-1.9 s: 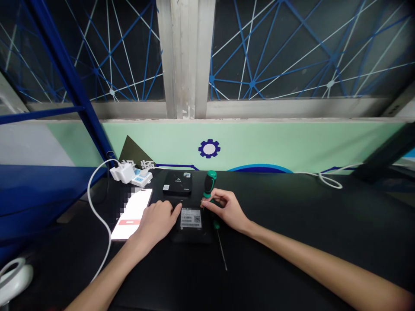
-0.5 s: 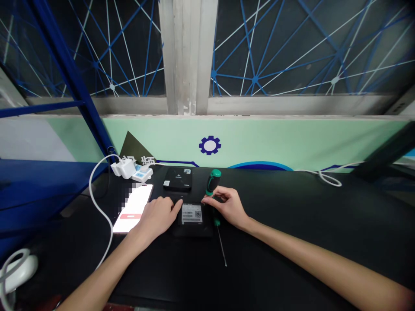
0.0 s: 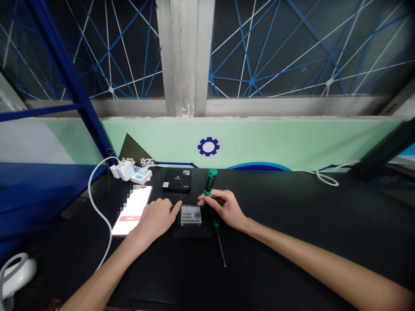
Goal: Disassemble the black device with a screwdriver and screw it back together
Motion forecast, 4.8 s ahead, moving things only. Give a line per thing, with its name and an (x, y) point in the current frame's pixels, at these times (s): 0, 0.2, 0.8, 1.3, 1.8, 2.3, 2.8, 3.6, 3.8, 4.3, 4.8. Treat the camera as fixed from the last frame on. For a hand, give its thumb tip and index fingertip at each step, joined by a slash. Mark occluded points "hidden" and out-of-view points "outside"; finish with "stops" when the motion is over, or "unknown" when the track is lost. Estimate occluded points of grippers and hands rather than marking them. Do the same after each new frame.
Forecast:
green and black screwdriver: (208, 187) (208, 187) (207, 188) (210, 188) (207, 186) (206, 190) (207, 185) (218, 191) (214, 195) stops
left hand: (180, 200)/(170, 218) (181, 201)/(171, 219) (181, 201)/(170, 219) (181, 201)/(170, 220) (181, 201)/(170, 219) (180, 201)/(170, 220) (180, 201)/(170, 221) (180, 201)/(169, 219) (179, 201)/(171, 211) (181, 202)/(185, 195) (182, 203)/(186, 199)
right hand: (203, 197)/(200, 203) (202, 197)/(200, 201) (201, 197)/(203, 205) (200, 201)/(208, 202) (202, 197)/(202, 201) (199, 202)/(204, 204) (204, 196)/(203, 199) (205, 191)/(202, 192) (202, 194)/(199, 195) (202, 195)/(199, 200) (205, 193)/(202, 200)

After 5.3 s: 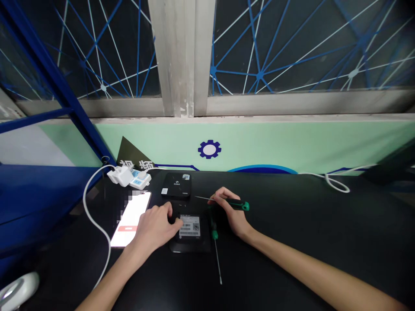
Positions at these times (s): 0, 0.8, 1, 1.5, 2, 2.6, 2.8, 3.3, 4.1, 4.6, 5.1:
green and black screwdriver: (227, 202) (231, 208) (232, 210) (237, 211) (226, 223) (221, 227) (221, 230) (215, 240) stops
green and black screwdriver: (215, 234) (215, 234) (215, 234) (215, 234) (215, 234) (215, 234) (215, 234) (216, 238) (212, 213) (217, 191) (218, 191)
black device cover with white label: (191, 231) (187, 237) (186, 242) stops
black device base shell: (191, 245) (184, 253) (184, 261) (191, 254) (187, 253) (188, 254) hidden hidden hidden hidden hidden
left hand: (176, 218)/(170, 220) (172, 227)/(173, 219) (173, 227)/(179, 218) (183, 214)/(188, 211) (185, 212)/(191, 212) (184, 210)/(188, 213) (184, 210)/(188, 212) (183, 210)/(187, 213) (183, 210)/(187, 214) (184, 211)/(187, 211) (189, 217)/(190, 214)
right hand: (214, 195)/(217, 203) (221, 192)/(222, 206) (221, 192)/(223, 206) (223, 188)/(232, 199) (213, 194)/(213, 198) (211, 201)/(209, 203) (207, 200)/(206, 194) (216, 246)/(210, 215) (210, 206)/(214, 189) (219, 183)/(220, 177) (221, 183)/(222, 175)

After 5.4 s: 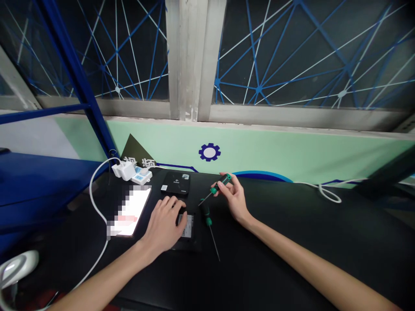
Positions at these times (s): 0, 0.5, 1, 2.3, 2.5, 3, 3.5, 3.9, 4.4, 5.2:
green and black screwdriver: (215, 189) (206, 183) (206, 185) (207, 183) (206, 184) (206, 186) (204, 188) (204, 187) (211, 185) (217, 205)
right hand: (218, 182)/(221, 176) (203, 183)/(200, 182) (203, 184)/(200, 187) (205, 180)/(200, 184) (205, 180)/(200, 185) (203, 182)/(203, 181) (201, 183)/(200, 182) (201, 184)/(201, 182) (209, 180)/(209, 176) (211, 200)/(210, 190)

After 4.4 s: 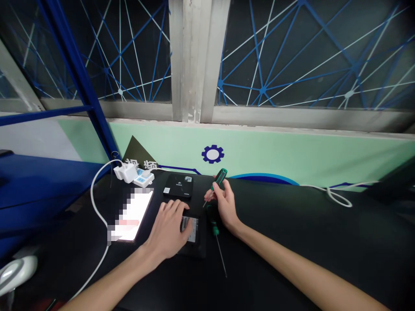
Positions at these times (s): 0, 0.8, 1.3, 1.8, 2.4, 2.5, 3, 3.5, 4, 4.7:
green and black screwdriver: (215, 187) (221, 209) (222, 222) hidden hidden hidden hidden hidden hidden hidden
black device cover with white label: (190, 233) (190, 233) (191, 231) (189, 229) (189, 230) (189, 230) (188, 229) (188, 227) (189, 229) (194, 217)
left hand: (189, 216)/(191, 214) (189, 215)/(190, 211) (189, 215)/(191, 211) (169, 212)/(180, 204) (162, 219)/(176, 202) (162, 219)/(175, 202) (162, 222)/(176, 198) (163, 222)/(175, 199) (167, 218)/(176, 199) (165, 212)/(172, 202)
right hand: (213, 182)/(213, 178) (215, 203)/(214, 192) (216, 205)/(216, 202) (198, 248)/(192, 209) (195, 260)/(187, 216) (195, 260)/(190, 218) (196, 259)/(196, 225) (196, 259)/(197, 226) (198, 265)/(192, 223) (204, 242)/(207, 217)

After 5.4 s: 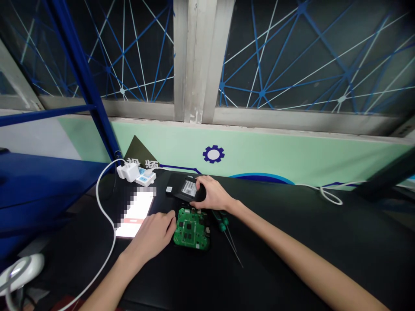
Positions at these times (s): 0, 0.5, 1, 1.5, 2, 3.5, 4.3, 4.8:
green circuit board: (192, 230) (192, 230) (192, 230) (191, 230) (191, 231) (218, 210) (201, 222) (193, 227)
right hand: (193, 204)/(199, 190) (195, 200)/(202, 192) (204, 219)/(203, 218) (207, 221)/(206, 221) (206, 223)/(206, 220) (214, 209)/(216, 210) (207, 219)/(207, 219) (204, 222)/(203, 220)

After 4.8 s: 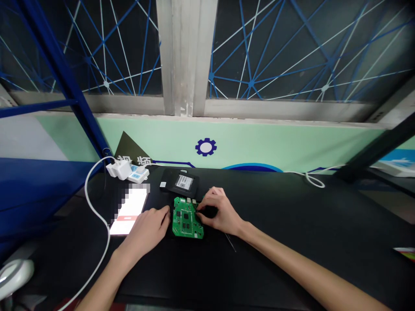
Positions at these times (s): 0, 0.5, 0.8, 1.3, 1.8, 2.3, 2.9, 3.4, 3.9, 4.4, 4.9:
black device cover with white label: (184, 185) (184, 185) (184, 185) (184, 185) (184, 184) (191, 199) (188, 219) stops
left hand: (166, 214)/(167, 219) (168, 213)/(167, 222) (168, 213)/(167, 222) (168, 213)/(167, 222) (168, 212)/(167, 221) (168, 212)/(166, 221) (168, 209)/(168, 217) (171, 209)/(169, 217) (174, 212)/(175, 198) (175, 215)/(174, 199) (176, 214)/(173, 202)
right hand: (199, 214)/(198, 212) (198, 215)/(197, 214) (199, 215)/(198, 214) (197, 198)/(195, 184) (185, 199)/(187, 178) (197, 220)/(200, 197) (198, 246)/(202, 217) (197, 245)/(202, 218) (199, 242)/(196, 216) stops

